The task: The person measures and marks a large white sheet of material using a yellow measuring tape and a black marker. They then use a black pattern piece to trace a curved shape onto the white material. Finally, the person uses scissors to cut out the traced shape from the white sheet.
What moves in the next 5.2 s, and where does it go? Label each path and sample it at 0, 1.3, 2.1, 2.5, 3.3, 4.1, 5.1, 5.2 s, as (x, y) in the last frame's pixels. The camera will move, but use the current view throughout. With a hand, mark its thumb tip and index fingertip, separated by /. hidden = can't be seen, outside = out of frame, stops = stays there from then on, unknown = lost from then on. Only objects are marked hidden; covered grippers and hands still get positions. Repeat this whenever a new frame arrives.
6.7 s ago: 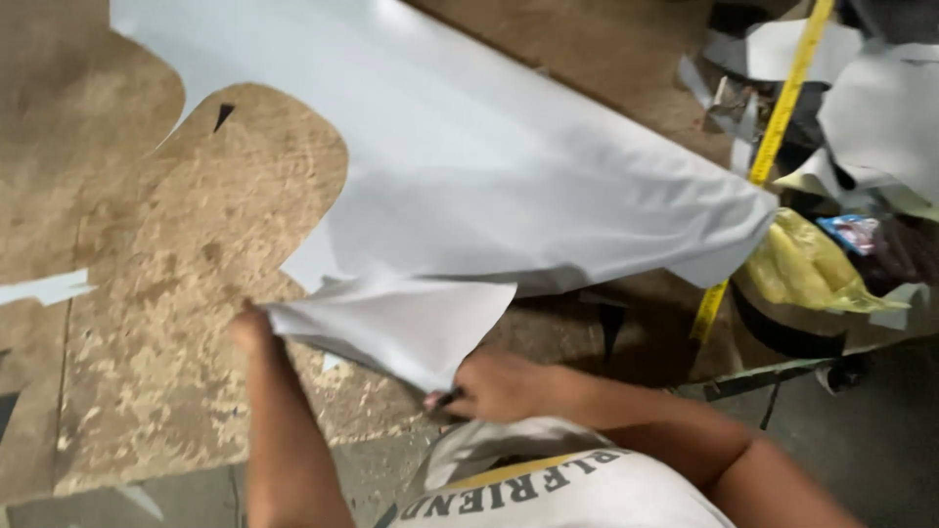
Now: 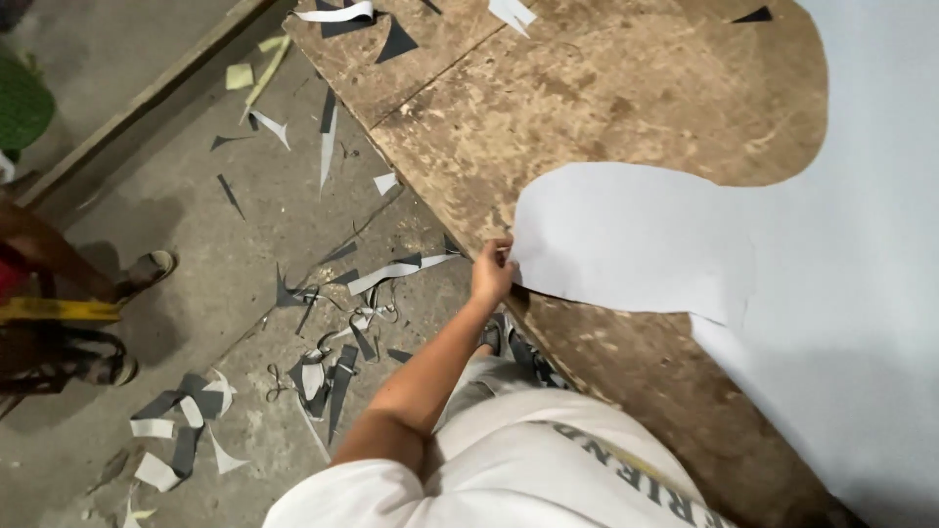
rounded white fabric piece: (624, 238) (578, 240) stops
black marker pen: hidden (674, 284) (669, 277) (670, 276) (676, 277) (518, 262) (598, 274) (546, 264)
left hand: (517, 262)/(511, 242) (497, 226)/(489, 218) (488, 226)/(478, 224) (489, 226)/(478, 224) (503, 237)/(535, 226) (522, 233)/(555, 224) (518, 230)/(548, 227) (518, 229)/(546, 226)
right hand: (920, 263)/(894, 263) (655, 280)/(664, 289) (640, 275)/(653, 282) (641, 274)/(655, 281) (645, 276)/(659, 283) (504, 263)/(502, 254) (583, 279)/(579, 268) (541, 270)/(535, 260)

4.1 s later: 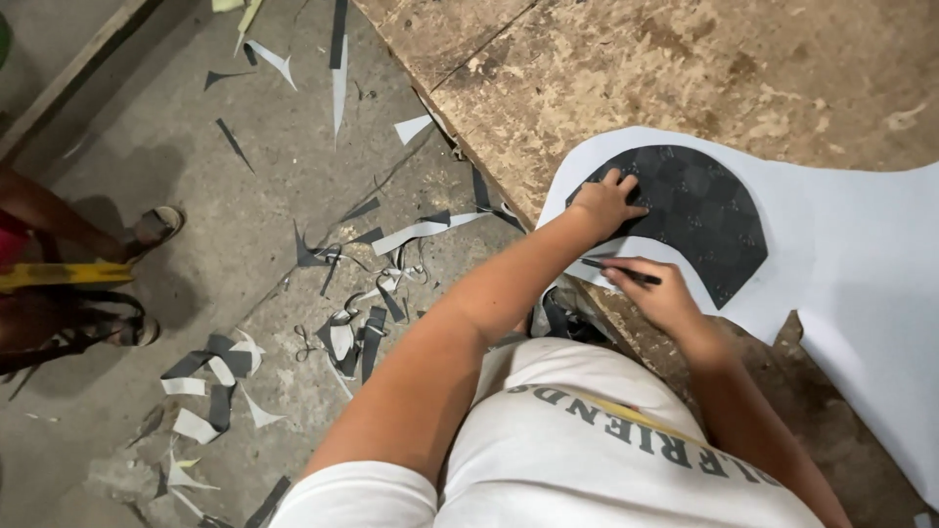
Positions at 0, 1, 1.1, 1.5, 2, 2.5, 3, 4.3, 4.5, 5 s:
black marker pen: (622, 271) (725, 295) (663, 281) (657, 253) (804, 334) (807, 298) (738, 337) (580, 165) (584, 169) (737, 142)
left hand: (603, 219)/(641, 210) (601, 218)/(635, 214) (601, 218)/(633, 214) (603, 222)/(640, 214) (643, 231)/(657, 214) (713, 290)/(734, 242) (706, 285)/(728, 245) (638, 237)/(647, 217) (633, 233)/(648, 208) (618, 231)/(645, 204)
right hand: (606, 272)/(602, 261) (706, 299)/(700, 285) (656, 288)/(648, 274) (651, 254)/(643, 244) (799, 325)/(784, 319) (808, 290)/(799, 285) (756, 323)/(742, 319) (573, 172)/(580, 173) (586, 173)/(586, 171) (726, 137)/(743, 152)

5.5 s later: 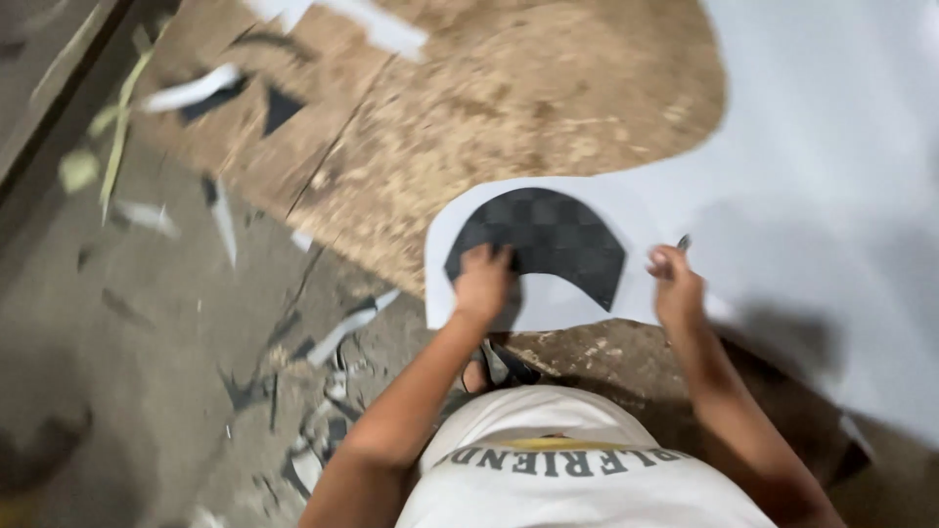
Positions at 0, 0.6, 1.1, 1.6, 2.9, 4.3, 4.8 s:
black curved pattern piece: (538, 232) (673, 178) (788, 213) (754, 192) (519, 215) (528, 213) (528, 216)
black marker pen: (678, 251) (745, 280) (807, 306) hidden (635, 255) (647, 250) (482, 294)
left hand: (508, 274)/(508, 248) (478, 291)/(480, 269) (423, 290)/(405, 280) (419, 292)/(414, 281) (430, 246)/(428, 230) (467, 245)/(486, 234) (455, 267)/(494, 219)
right hand: (660, 261)/(651, 253) (726, 243)/(739, 259) (760, 287)/(782, 292) (779, 264)/(762, 252) (602, 252)/(618, 260) (603, 258)/(618, 251) (474, 299)/(469, 289)

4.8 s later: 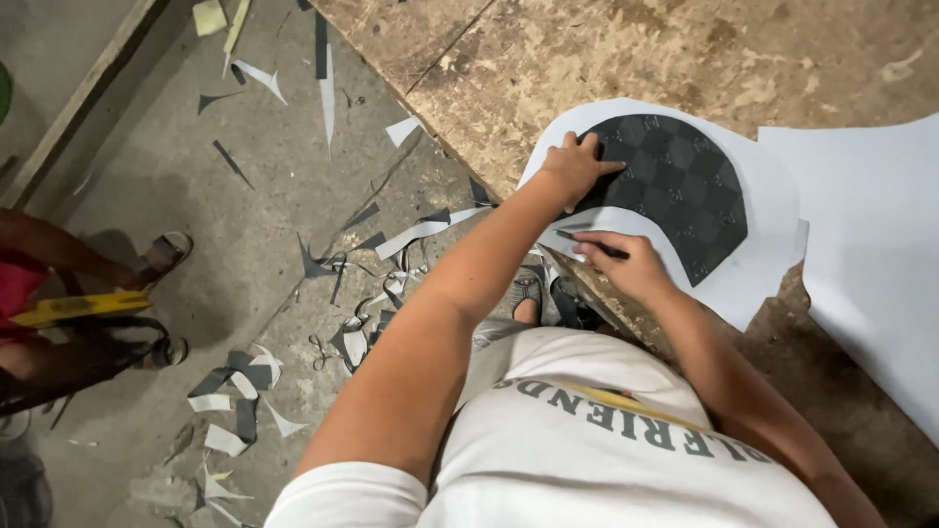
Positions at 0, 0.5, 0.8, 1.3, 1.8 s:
black curved pattern piece: (675, 172) (675, 172) (675, 172) (661, 167) outside
black marker pen: (593, 243) (665, 225) (733, 303) (766, 241) outside
left hand: (562, 207)/(622, 165) (582, 186)/(625, 166) (594, 182)/(631, 158) (566, 202)/(577, 149) (495, 208)/(489, 208)
right hand: (583, 246)/(580, 234) (649, 229)/(644, 221) (730, 298)/(712, 292) (740, 235)/(750, 235) outside

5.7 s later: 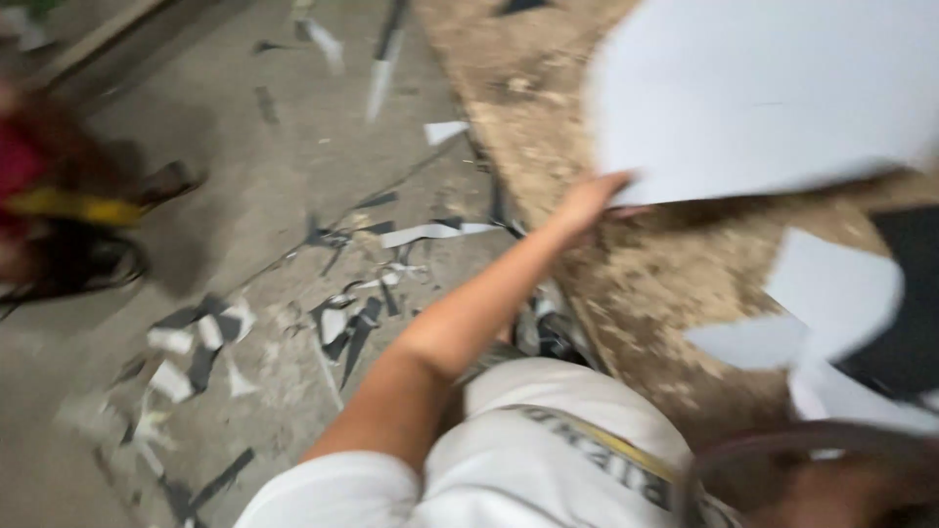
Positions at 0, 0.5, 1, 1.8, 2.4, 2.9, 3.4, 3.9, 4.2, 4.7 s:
rounded white fabric piece: (763, 88) (625, 159) (624, 166) (617, 183) (608, 184) (607, 189) (601, 191) (617, 189) (610, 193) (608, 200)
scissors with maroon handles: hidden hidden hidden (596, 316) (583, 312) (558, 290) (537, 276) (541, 269) (685, 312) (685, 283)
left hand: (629, 173)/(628, 174) (552, 256)/(538, 242) (539, 259)/(522, 250) (539, 281)/(523, 271) (531, 280)/(515, 270) (534, 285)/(515, 275) (532, 298)/(518, 281) (529, 333)/(523, 305) (582, 261)/(579, 234) (654, 276)/(657, 240)

